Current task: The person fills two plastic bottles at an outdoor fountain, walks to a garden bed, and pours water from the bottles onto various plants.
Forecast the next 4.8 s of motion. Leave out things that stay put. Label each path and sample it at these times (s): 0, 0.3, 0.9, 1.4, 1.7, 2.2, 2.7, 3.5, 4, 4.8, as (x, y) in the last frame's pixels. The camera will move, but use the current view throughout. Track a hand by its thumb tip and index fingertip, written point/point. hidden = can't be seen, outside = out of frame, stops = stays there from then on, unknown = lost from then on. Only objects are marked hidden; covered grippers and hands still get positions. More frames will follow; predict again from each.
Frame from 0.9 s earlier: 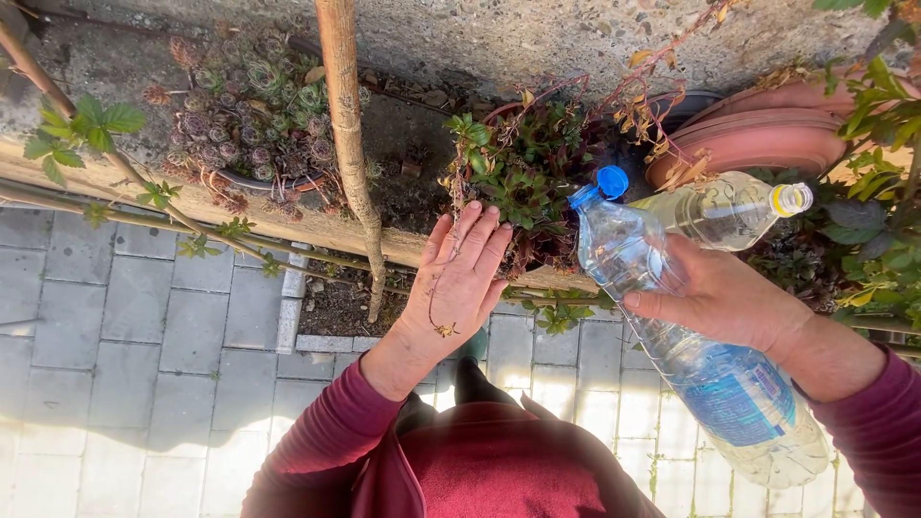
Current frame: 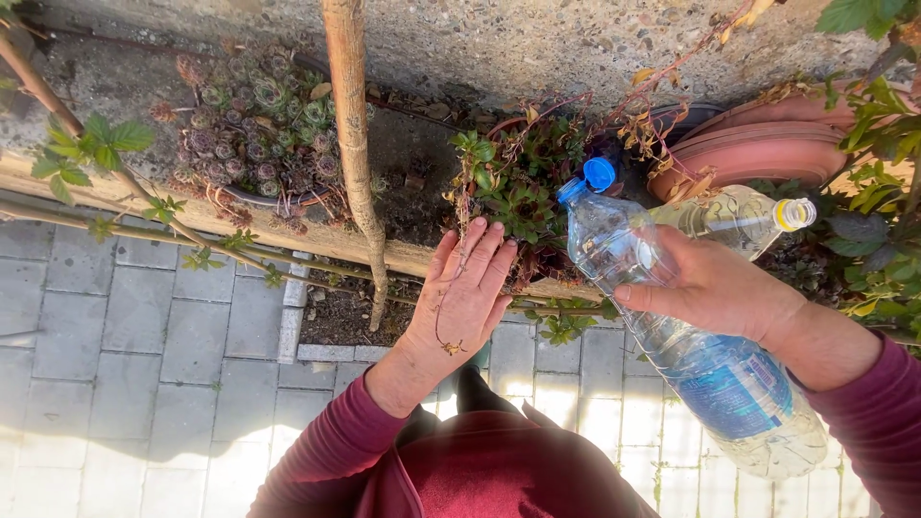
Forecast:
large clear plastic bottle with blue cap and blue label: (694, 334) (696, 330) (697, 322) (711, 346) (717, 346) (721, 350) (739, 370) (759, 356) (756, 289) (756, 246)
left hand: (508, 296)/(513, 244) (507, 295)/(511, 246) (505, 294)/(510, 246) (506, 295)/(508, 245) (507, 295)/(509, 244) (505, 296)/(509, 244) (503, 297)/(508, 243) (504, 298)/(511, 244) (508, 306)/(515, 250) (425, 367)/(418, 336)
right hand: (625, 294)/(634, 234) (617, 284)/(625, 239) (615, 269)/(626, 219) (626, 295)/(639, 243) (628, 291)/(645, 239) (633, 296)/(647, 238) (642, 314)/(666, 264) (645, 304)/(691, 239) (659, 287)/(704, 181) (710, 246)/(698, 146)

